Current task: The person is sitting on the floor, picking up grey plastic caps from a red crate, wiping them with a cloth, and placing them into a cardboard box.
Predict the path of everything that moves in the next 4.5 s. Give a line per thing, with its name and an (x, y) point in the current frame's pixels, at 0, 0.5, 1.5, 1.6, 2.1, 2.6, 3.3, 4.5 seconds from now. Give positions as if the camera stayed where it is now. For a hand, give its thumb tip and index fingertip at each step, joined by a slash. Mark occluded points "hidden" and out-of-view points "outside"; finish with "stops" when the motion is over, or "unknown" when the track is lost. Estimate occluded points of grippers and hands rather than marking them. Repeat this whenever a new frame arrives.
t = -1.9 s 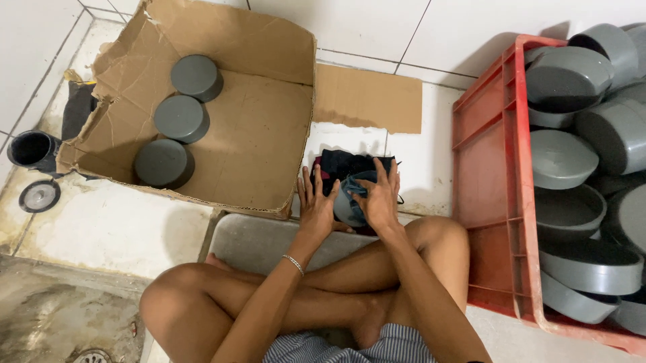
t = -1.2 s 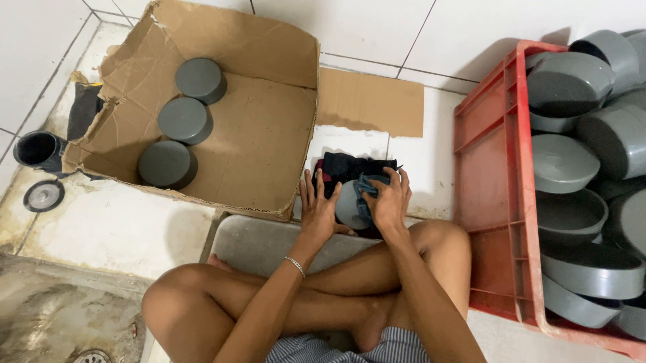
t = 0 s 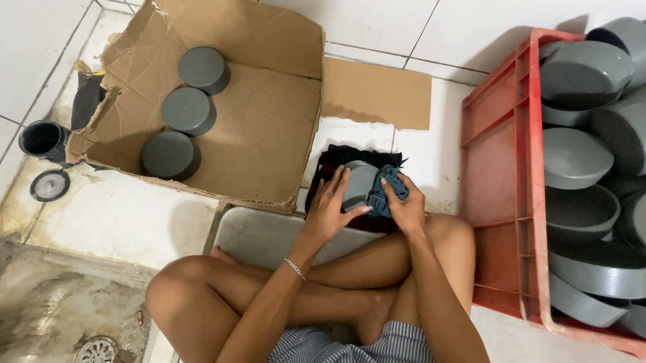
blue wiping cloth: (385, 191) (392, 190) (395, 194) (394, 194) (363, 196) (391, 197) (354, 197) (390, 192)
left hand: (369, 210)/(349, 168) (361, 206)/(352, 175) (372, 211)/(360, 184) (371, 210)/(360, 183) (366, 211)/(354, 181) (360, 216)/(348, 189) (351, 217)/(344, 195) (359, 206)/(344, 170)
right hand: (382, 180)/(392, 174) (393, 178)/(396, 176) (389, 186)/(398, 180) (387, 188)/(393, 180) (358, 208)/(363, 193) (385, 186)/(392, 185) (343, 212)/(350, 198) (385, 185)/(393, 178)

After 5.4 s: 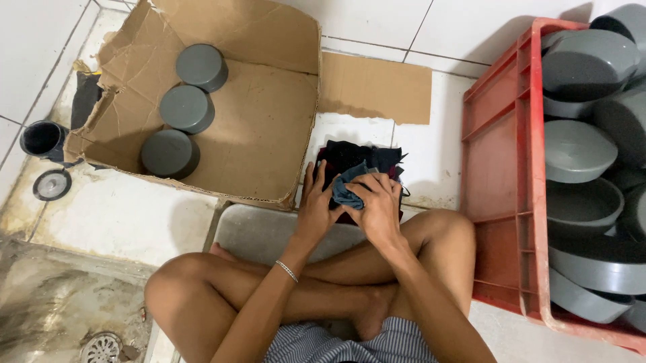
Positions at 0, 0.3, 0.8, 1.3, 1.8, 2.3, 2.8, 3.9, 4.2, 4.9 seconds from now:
blue wiping cloth: (352, 187) (371, 186) (382, 191) (350, 182) (377, 182) (378, 190) (382, 184) (380, 190) (378, 192) (358, 184)
left hand: (351, 202)/(341, 175) (352, 202)/(337, 175) (347, 201)/(330, 175) (345, 199)/(331, 174) (348, 199)/(333, 172) (347, 199)/(324, 170) (350, 195)/(343, 168) (345, 197)/(333, 172) (344, 197)/(330, 173) (352, 203)/(336, 175)
right hand: (342, 206)/(345, 186) (361, 185)/(371, 171) (373, 172)/(379, 174) (344, 198)/(349, 167) (366, 173)/(376, 164) (370, 172)/(374, 174) (374, 177)/(382, 171) (374, 171)/(378, 173) (371, 174)/(375, 178) (354, 199)/(360, 176)

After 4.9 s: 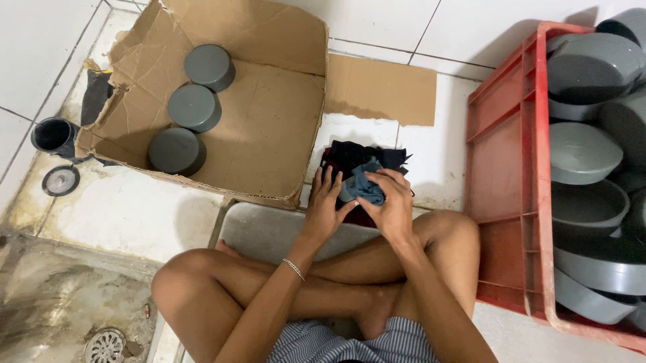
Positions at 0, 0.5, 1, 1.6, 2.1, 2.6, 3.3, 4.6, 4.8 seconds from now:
blue wiping cloth: (363, 184) (361, 184) (383, 192) (370, 182) (382, 184) (387, 189) (361, 187) (359, 186) (379, 184)
left hand: (358, 202)/(342, 174) (354, 201)/(338, 174) (350, 199)/(330, 172) (357, 198)/(340, 170) (353, 198)/(336, 172) (355, 199)/(327, 165) (355, 201)/(345, 168) (346, 203)/(335, 171) (351, 200)/(331, 170)
right hand: (359, 198)/(366, 175) (356, 194)/(363, 169) (380, 171)/(384, 176) (362, 190)/(366, 171) (373, 175)/(380, 174) (388, 174)/(388, 179) (353, 194)/(357, 175) (356, 191)/(361, 174) (373, 178)/(379, 173)

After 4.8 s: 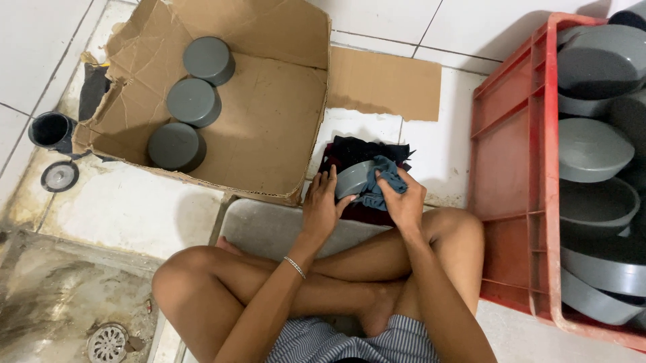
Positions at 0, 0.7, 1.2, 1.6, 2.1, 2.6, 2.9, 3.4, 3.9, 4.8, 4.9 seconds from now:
blue wiping cloth: (383, 180) (389, 184) (376, 183) (374, 182) (385, 192) (373, 183) (381, 185) (383, 189) (362, 184) (373, 183) (361, 188)
left hand: (354, 197)/(334, 166) (356, 191)/(332, 161) (359, 194)/(350, 168) (358, 194)/(348, 167) (353, 193)/(338, 166) (361, 196)/(348, 171) (357, 192)/(340, 170) (353, 193)/(337, 161) (354, 193)/(340, 168) (355, 194)/(335, 171) (352, 198)/(335, 171)
right hand: (376, 174)/(383, 169) (393, 171)/(393, 178) (365, 187)/(369, 175) (366, 185)/(373, 171) (390, 172)/(391, 180) (361, 191)/(365, 178) (377, 180)/(383, 176) (386, 171)/(384, 183) (356, 190)/(357, 174) (363, 188)/(365, 176) (351, 195)/(353, 178)

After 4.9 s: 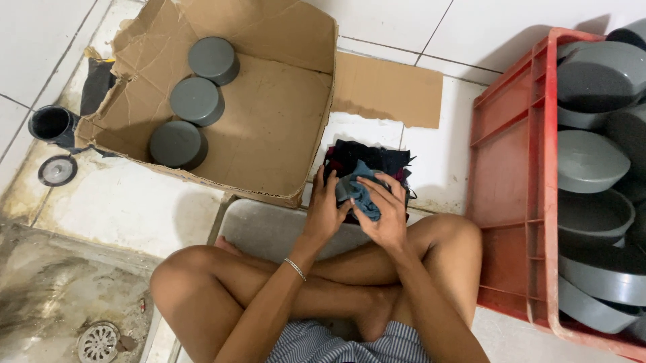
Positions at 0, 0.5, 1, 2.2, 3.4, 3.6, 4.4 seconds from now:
grey plastic cap: (355, 188) (359, 183) (361, 187) (371, 182) (368, 185) (369, 184) (359, 180)
blue wiping cloth: (363, 192) (383, 200) (359, 192) (365, 196) (353, 202) (358, 198) (382, 193)
left hand: (353, 202)/(337, 174) (354, 196)/(340, 167) (351, 202)/(345, 174) (356, 210)/(343, 174) (345, 212)/(337, 175) (345, 209)/(337, 176) (362, 200)/(332, 162)
right hand: (352, 198)/(355, 182) (388, 182)/(388, 193) (352, 200)/(353, 184) (360, 202)/(361, 188) (344, 207)/(346, 194) (354, 197)/(356, 189) (389, 177)/(385, 192)

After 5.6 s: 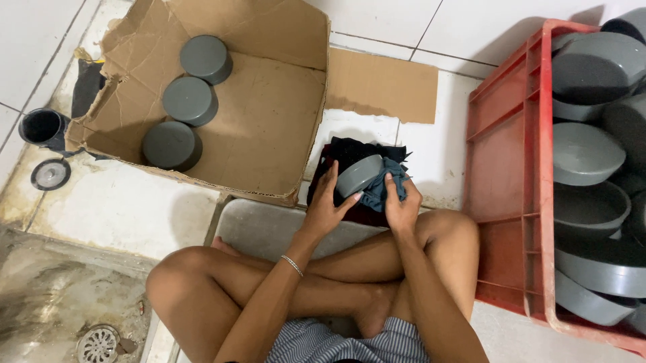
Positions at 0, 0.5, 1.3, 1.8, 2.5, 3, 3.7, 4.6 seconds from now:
grey plastic cap: (358, 176) (355, 179) (362, 177) (353, 179) (355, 177) (347, 176) (354, 192) (358, 187)
blue wiping cloth: (384, 185) (370, 186) (354, 193) (371, 187) (381, 189) (382, 193) (362, 177) (348, 195)
left hand: (360, 197)/(335, 161) (351, 202)/(335, 168) (352, 202)/(336, 167) (347, 200)/(333, 168) (351, 188)/(329, 171) (342, 192)/(325, 168) (366, 220)/(333, 174) (359, 218)/(332, 175)
right hand: (390, 174)/(387, 184) (366, 183)/(365, 174) (347, 198)/(348, 183) (374, 178)/(373, 170) (388, 172)/(386, 189) (389, 174)/(395, 174) (360, 192)/(362, 170) (343, 200)/(349, 188)

